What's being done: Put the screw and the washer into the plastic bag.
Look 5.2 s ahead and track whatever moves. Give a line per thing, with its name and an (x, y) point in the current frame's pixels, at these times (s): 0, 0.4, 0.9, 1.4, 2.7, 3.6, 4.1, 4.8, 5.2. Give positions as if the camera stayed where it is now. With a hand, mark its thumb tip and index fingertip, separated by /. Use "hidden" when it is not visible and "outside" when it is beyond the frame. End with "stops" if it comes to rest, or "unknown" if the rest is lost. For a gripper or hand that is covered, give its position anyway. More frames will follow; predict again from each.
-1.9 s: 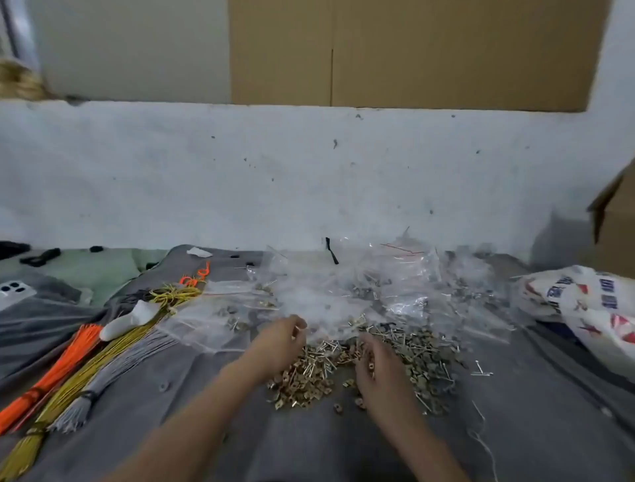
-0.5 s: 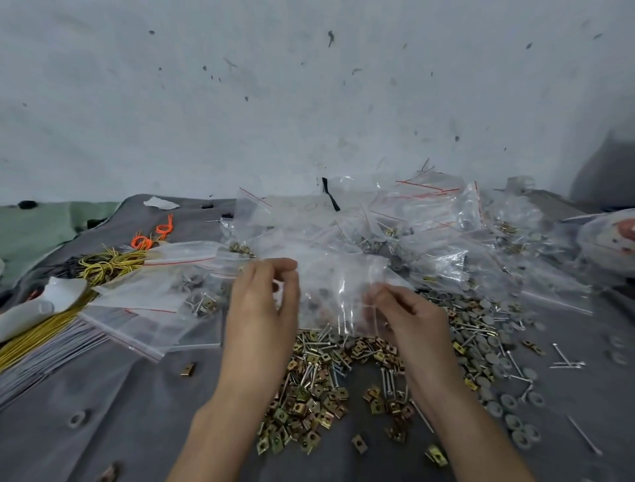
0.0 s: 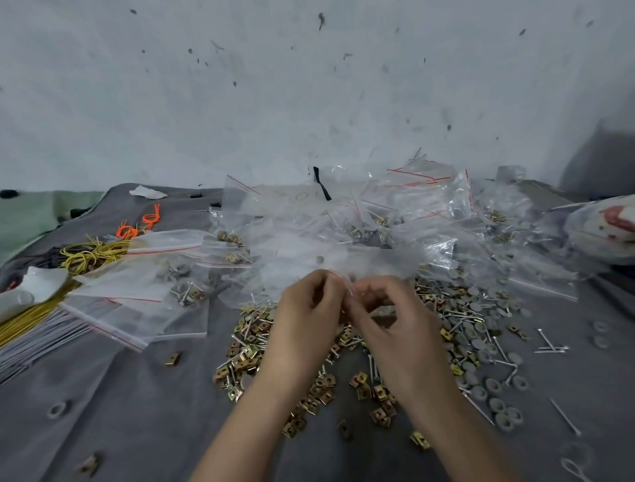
clear zip bag with red stripe: (349, 296) (363, 311) (361, 337) (343, 342) (338, 342) (331, 342) (334, 343) (341, 340) (361, 311)
left hand: (334, 279)/(355, 291) (351, 297)/(367, 306) (353, 324)/(362, 332) (333, 327)/(325, 332) (302, 351)/(303, 340) (264, 317)/(275, 324) (274, 321)/(285, 313) (277, 328)/(283, 319) (277, 308)/(273, 302)
right hand: (346, 295)/(348, 294) (368, 305)/(376, 299) (335, 368)/(356, 275) (321, 381)/(332, 289) (317, 382)/(335, 296) (315, 364)/(330, 298) (313, 367)/(328, 292) (323, 360)/(331, 294) (343, 329)/(355, 270)

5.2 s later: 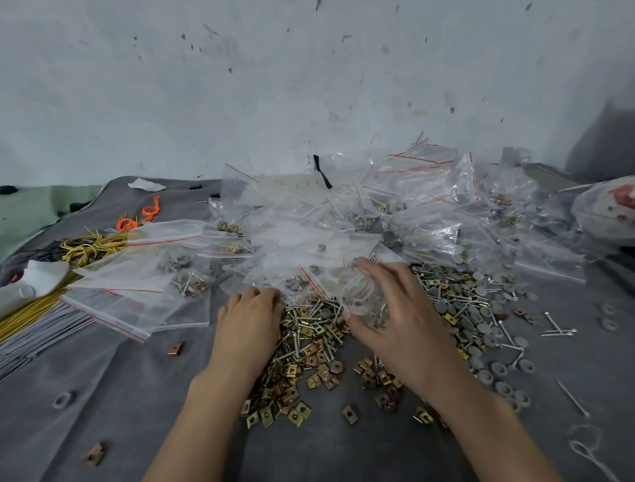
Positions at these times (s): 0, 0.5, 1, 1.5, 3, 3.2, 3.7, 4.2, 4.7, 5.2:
clear zip bag with red stripe: (364, 296) (357, 305) (350, 308) (353, 310) (347, 311) (347, 310) (347, 311) (345, 312) (345, 310) (351, 304)
gray round washer: hidden hidden hidden hidden (273, 284) (275, 289) (284, 287) (293, 290) (319, 288) hidden
left hand: (279, 297)/(275, 290) (291, 277)/(302, 271) (292, 298)/(298, 272) (335, 297)/(335, 270) (280, 287)/(287, 278) (277, 297)/(288, 277) (286, 298)/(289, 280) (292, 302)/(297, 282) (318, 294)/(327, 278) (287, 271)/(289, 258)
right hand: (345, 315)/(357, 255) (334, 326)/(348, 269) (330, 330)/(341, 273) (333, 334)/(341, 273) (327, 336)/(342, 265) (330, 333)/(342, 265) (331, 333)/(341, 266) (330, 335)/(341, 266) (329, 332)/(342, 264) (333, 323)/(350, 258)

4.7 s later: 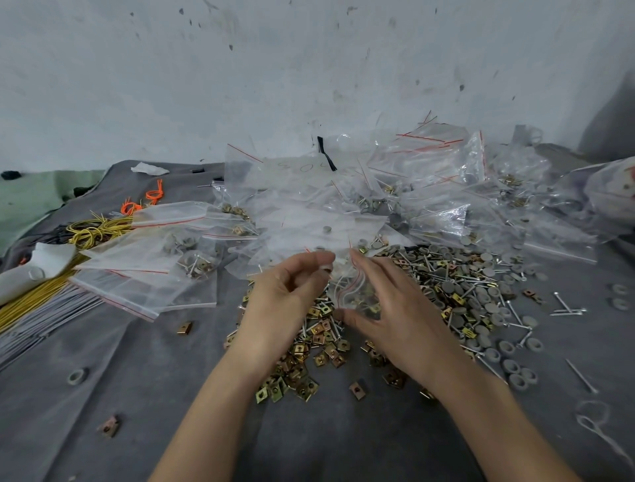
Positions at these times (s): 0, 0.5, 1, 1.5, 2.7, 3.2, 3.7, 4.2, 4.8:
clear zip bag with red stripe: (352, 289) (358, 283) (364, 277) (366, 281) (352, 282) (351, 283) (350, 284) (350, 284) (354, 279)
gray round washer: hidden hidden hidden hidden (294, 264) (300, 263) (308, 265) (312, 254) (336, 238)
left hand: (325, 273)/(334, 257) (293, 251)/(295, 238) (297, 261)/(296, 255) (290, 253)/(289, 255) (293, 273)/(298, 256) (297, 268)/(304, 256) (306, 265)/(307, 261) (312, 255)/(312, 248) (339, 239)/(340, 230)
right hand: (336, 311)/(349, 244) (340, 301)/(357, 238) (345, 291)/(360, 233) (346, 296)/(362, 236) (336, 298)/(349, 239) (334, 299)/(348, 240) (332, 300)/(347, 241) (334, 302)/(344, 242) (338, 298)/(352, 238)

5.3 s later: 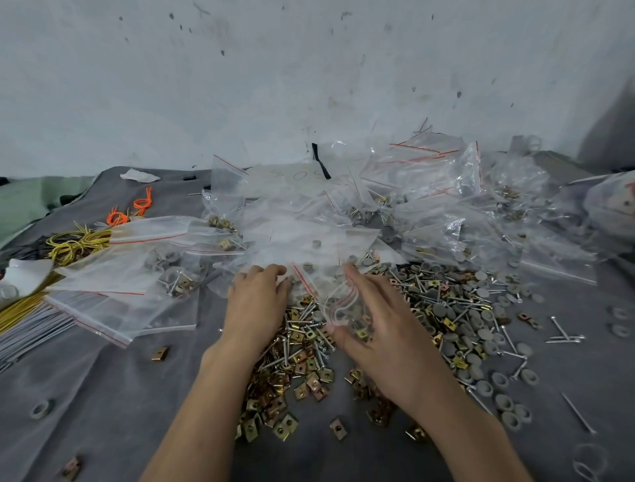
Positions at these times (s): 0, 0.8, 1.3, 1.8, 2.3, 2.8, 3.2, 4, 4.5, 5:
clear zip bag with red stripe: (346, 303) (343, 310) (336, 316) (337, 318) (338, 318) (336, 318) (335, 318) (335, 319) (336, 317) (344, 309)
gray round washer: hidden (280, 268) (274, 293) (283, 291) (287, 299) (293, 289) (295, 291) (281, 288) (303, 280) hidden
left hand: (286, 277)/(281, 266) (285, 272)/(279, 261) (277, 302)/(277, 288) (282, 296)/(287, 286) (290, 306)/(291, 285) (287, 293)/(300, 283) (291, 285)/(309, 287) (287, 283)/(295, 279) (300, 285)/(300, 273) (300, 265)/(314, 268)
right hand: (330, 324)/(342, 256) (333, 331)/(341, 260) (326, 337)/(336, 267) (325, 338)/(331, 269) (326, 337)/(332, 268) (325, 338)/(331, 269) (325, 338)/(331, 269) (323, 338)/(330, 272) (325, 337)/(331, 270) (332, 330)/(342, 264)

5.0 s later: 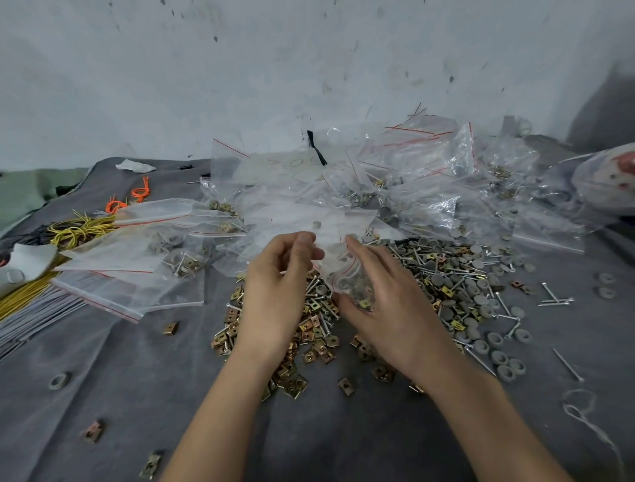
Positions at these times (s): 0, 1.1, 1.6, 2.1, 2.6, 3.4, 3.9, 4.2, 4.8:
clear zip bag with red stripe: (348, 275) (444, 236) (419, 240) (371, 257) (368, 261) stops
gray round washer: hidden hidden hidden (282, 251) (279, 244) (271, 242) (279, 252) (279, 249) (310, 224)
left hand: (306, 233)/(319, 237) (321, 243)/(317, 241) (309, 240)/(315, 235) (284, 257)/(289, 238) (280, 247)/(291, 237) (273, 239)/(280, 227) (291, 253)/(297, 236) (291, 253)/(296, 235) (311, 230)/(320, 212)
right hand: (337, 294)/(345, 235) (419, 242)/(451, 194) (393, 250)/(422, 197) (350, 265)/(371, 212) stops

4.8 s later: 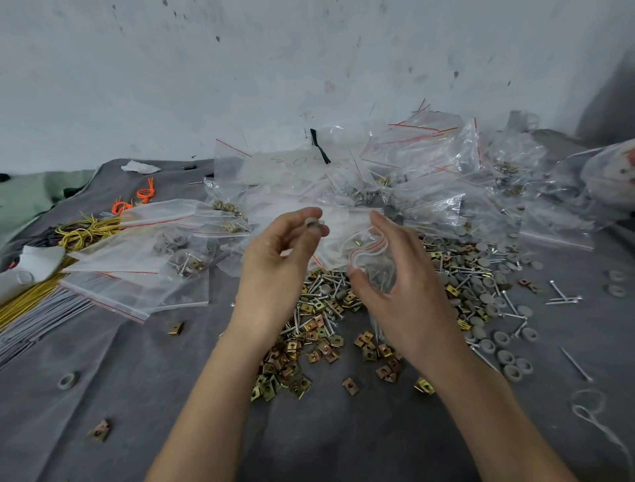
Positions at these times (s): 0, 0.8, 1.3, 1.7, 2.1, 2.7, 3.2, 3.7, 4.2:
clear zip bag with red stripe: (371, 260) (463, 240) (501, 233) (494, 230) (444, 239) (387, 248) stops
gray round washer: hidden hidden hidden hidden (341, 242) (304, 253) (298, 245) (304, 248) (301, 240)
left hand: (314, 229)/(322, 211) (361, 236)/(364, 230) (361, 250)/(359, 238) (368, 237)/(364, 230) (335, 243)/(354, 230) (304, 250)/(318, 239) (301, 249)/(311, 229) (306, 255)/(315, 235) (300, 240)/(306, 243)
right hand: (352, 267)/(370, 213) (446, 229)/(480, 183) (477, 228)/(516, 180) (473, 224)/(509, 178) (423, 235)/(456, 185) (364, 249)/(387, 198) stops

